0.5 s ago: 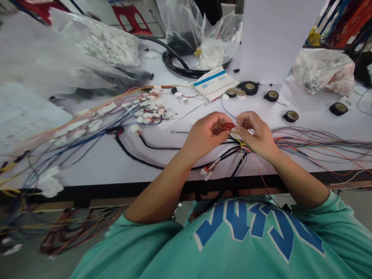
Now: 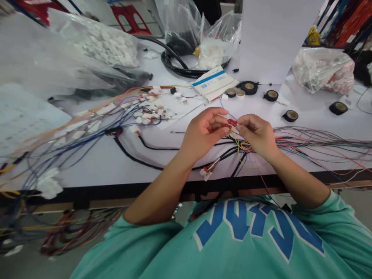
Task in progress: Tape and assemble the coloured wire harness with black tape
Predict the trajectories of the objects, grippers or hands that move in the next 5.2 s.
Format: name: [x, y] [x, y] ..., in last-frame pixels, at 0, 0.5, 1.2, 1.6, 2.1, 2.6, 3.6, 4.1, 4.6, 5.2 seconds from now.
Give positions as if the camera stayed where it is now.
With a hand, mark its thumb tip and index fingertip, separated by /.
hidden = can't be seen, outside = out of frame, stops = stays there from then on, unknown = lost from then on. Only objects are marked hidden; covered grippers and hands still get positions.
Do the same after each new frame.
left hand: [230, 130]/[226, 115] [232, 137]/[234, 115] [235, 134]/[233, 125] [237, 135]/[235, 126] [229, 130]/[234, 124] [228, 130]/[233, 123] [231, 130]/[227, 123] [230, 128]/[230, 125] [241, 129]/[240, 130] [254, 133]/[250, 137]
right hand: [234, 127]/[237, 127] [233, 129]/[233, 129] [229, 138]/[232, 142] [232, 136]/[238, 142] [229, 137]/[230, 138] [229, 132]/[233, 141] [230, 130]/[237, 142] [231, 128]/[236, 141] [248, 108]/[241, 119] [247, 112]/[237, 120]

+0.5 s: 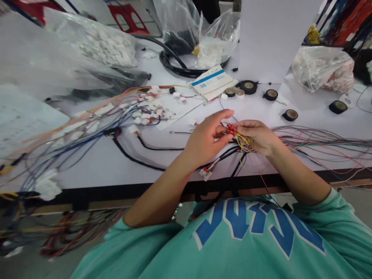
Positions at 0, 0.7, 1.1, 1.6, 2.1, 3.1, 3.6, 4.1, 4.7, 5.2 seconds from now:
coloured wire harness with red connectors: [241, 141] [240, 139] [240, 138] [240, 140] [240, 141] [241, 141] [241, 141] [247, 141] [245, 137] [247, 134]
left hand: [232, 136]/[233, 114] [235, 134]/[233, 125] [237, 135]/[234, 126] [229, 130]/[234, 124] [228, 130]/[233, 123] [231, 130]/[227, 123] [229, 128]/[230, 124] [241, 128]/[240, 130] [254, 133]/[250, 136] [250, 134]/[247, 143]
right hand: [232, 129]/[233, 129] [229, 138]/[232, 142] [232, 136]/[238, 142] [229, 136]/[230, 138] [228, 132]/[233, 141] [230, 130]/[237, 142] [231, 128]/[236, 141] [247, 108]/[241, 119] [246, 111]/[237, 120] [251, 107]/[241, 119]

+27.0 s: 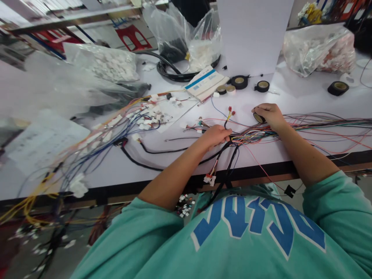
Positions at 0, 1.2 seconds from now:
left hand: [231, 131]/[228, 141] [216, 125]/[211, 128]

